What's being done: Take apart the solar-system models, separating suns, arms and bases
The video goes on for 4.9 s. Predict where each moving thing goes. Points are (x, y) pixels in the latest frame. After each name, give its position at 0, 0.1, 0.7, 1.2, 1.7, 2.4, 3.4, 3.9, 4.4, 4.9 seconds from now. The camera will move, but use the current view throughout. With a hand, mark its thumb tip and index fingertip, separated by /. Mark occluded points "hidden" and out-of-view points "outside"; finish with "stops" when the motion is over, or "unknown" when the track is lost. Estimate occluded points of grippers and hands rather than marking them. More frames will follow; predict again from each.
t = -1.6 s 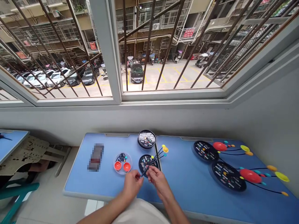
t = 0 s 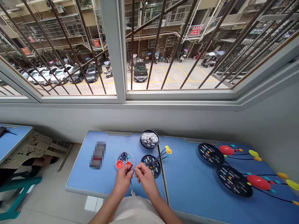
black arm with tiny yellow-green planet: (131, 170) (132, 170) (129, 159) hidden hidden hidden hidden hidden hidden hidden
black arm with teal planet: (160, 159) (160, 159) (160, 159) (160, 159) (160, 159) (163, 158) (142, 172) (148, 144) (127, 169) (125, 170)
left hand: (136, 170)/(134, 175) (132, 169)/(131, 173) (124, 158)/(127, 158) (128, 156)/(130, 157) (151, 168)/(151, 166) (151, 165)/(153, 167) (140, 176)/(140, 182) (132, 173)/(134, 179) (131, 168)/(129, 174) (126, 170)/(125, 178)
right hand: (133, 167)/(135, 173) (136, 166)/(138, 172) (132, 163)/(130, 162) (138, 170)/(136, 171) (154, 172)/(151, 169) (152, 170)/(151, 170) (136, 166)/(140, 172) (144, 145)/(147, 150) (127, 173)/(129, 181) (127, 170)/(130, 170)

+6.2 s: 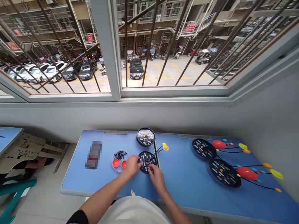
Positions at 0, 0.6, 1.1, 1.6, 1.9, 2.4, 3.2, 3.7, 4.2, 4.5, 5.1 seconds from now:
black arm with ringed orange planet: (158, 152) (162, 155) (159, 156) (153, 165) (152, 154) (134, 163) (126, 164) (123, 158) stops
left hand: (139, 163)/(139, 160) (148, 161)/(150, 162) (149, 167)/(150, 169) (145, 175)/(143, 179) (142, 175)/(141, 184) (133, 162)/(131, 161) (124, 162)/(122, 167) (121, 154)/(122, 157) (121, 155)/(124, 155) (134, 168)/(137, 170) (143, 168)/(146, 168)
right hand: (150, 170)/(147, 168) (151, 164)/(149, 164) (151, 163)/(151, 165) (142, 163)/(144, 170) (142, 153)/(146, 160) (125, 174)/(128, 179) (128, 164)/(132, 163) (127, 162)/(126, 158) (130, 166)/(128, 163) (148, 169)/(147, 166) (148, 160)/(145, 159)

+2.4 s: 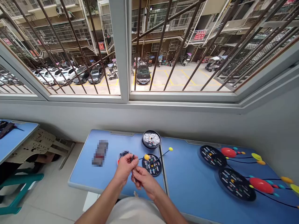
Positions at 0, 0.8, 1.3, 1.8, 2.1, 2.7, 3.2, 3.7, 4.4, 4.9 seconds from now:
black arm with ringed orange planet: (140, 159) (132, 162) (129, 157) (130, 157) (130, 157) (130, 157) (130, 157) (130, 157) hidden hidden
black arm with yellow ball planet: (163, 156) (163, 156) (163, 156) (163, 156) (163, 156) (162, 151) (161, 149) (149, 158) (156, 140) (135, 158)
left hand: (139, 159)/(137, 159) (130, 161)/(128, 165) (126, 154)/(127, 157) (126, 155)/(129, 155) (139, 168)/(141, 171) (148, 170)/(150, 170) (149, 161)/(152, 166) (148, 164)/(146, 169) (139, 157)/(136, 162) (135, 157)/(134, 160)
right hand: (131, 169)/(134, 175) (134, 161)/(137, 161) (132, 162)/(131, 157) (135, 166)/(133, 163) (153, 171)/(151, 167) (153, 162)/(150, 160) (150, 168)/(146, 167) (150, 162)/(147, 164) (150, 147)/(152, 153) (136, 168)/(135, 170)

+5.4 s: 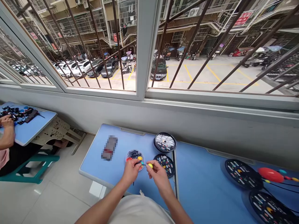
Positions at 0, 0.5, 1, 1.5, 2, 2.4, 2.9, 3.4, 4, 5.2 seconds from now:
black round printed base: (165, 166) (165, 166) (165, 166) (165, 166) (165, 166) (165, 166) (165, 166) (165, 166) (163, 179) (137, 184)
black arm with yellow ball planet: (144, 164) (142, 162) (138, 157) (130, 152) (130, 153) (131, 153) (133, 155) (133, 158) hidden hidden
left hand: (141, 164)/(141, 169) (126, 155)/(128, 158) (133, 154)/(136, 153) (122, 149)/(125, 147) (128, 151)/(129, 153) (129, 154)/(131, 155) (136, 158)/(135, 160) (151, 181)/(150, 184) (158, 191)/(159, 175) (133, 180)/(130, 166)
right hand: (146, 164)/(147, 165) (144, 164)/(144, 160) (142, 164)/(140, 159) (173, 190)/(171, 191) (168, 189)/(168, 190) (172, 190)/(172, 191) unknown

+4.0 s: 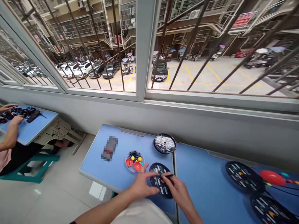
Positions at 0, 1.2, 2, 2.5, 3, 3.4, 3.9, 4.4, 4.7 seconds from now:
black round printed base: (162, 180) (136, 185) (134, 167) (136, 163) (137, 163) (137, 164) (138, 166) (147, 167) (161, 156)
clear round dish of parts: (135, 162) (135, 162) (135, 162) hidden hidden hidden (137, 170) (147, 171) (161, 160)
left hand: (157, 192)/(158, 176) (132, 180)/(129, 166) (126, 158)/(128, 156) (127, 155)/(127, 152) (128, 155)/(130, 156) (128, 156)/(130, 157) (130, 161)/(130, 161) (142, 161)/(138, 163) (148, 155)/(146, 154)
right hand: (163, 176)/(160, 177) (152, 162)/(150, 164) (141, 159)/(141, 163) (143, 157)/(141, 156) (143, 157)/(141, 155) (142, 156)/(143, 160) (141, 164)/(145, 166) (152, 170)/(155, 174) (166, 159)/(167, 163)

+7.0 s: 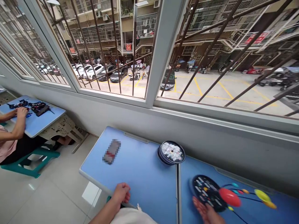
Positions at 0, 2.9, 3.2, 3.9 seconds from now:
solar-system model with red sun: (209, 193) (145, 192) (147, 199) (159, 186)
empty clear round dish: hidden (129, 196) (134, 182) (132, 170)
left hand: (130, 188)/(129, 189) (139, 176)/(142, 177) (144, 176)/(148, 177) (130, 159)/(133, 158)

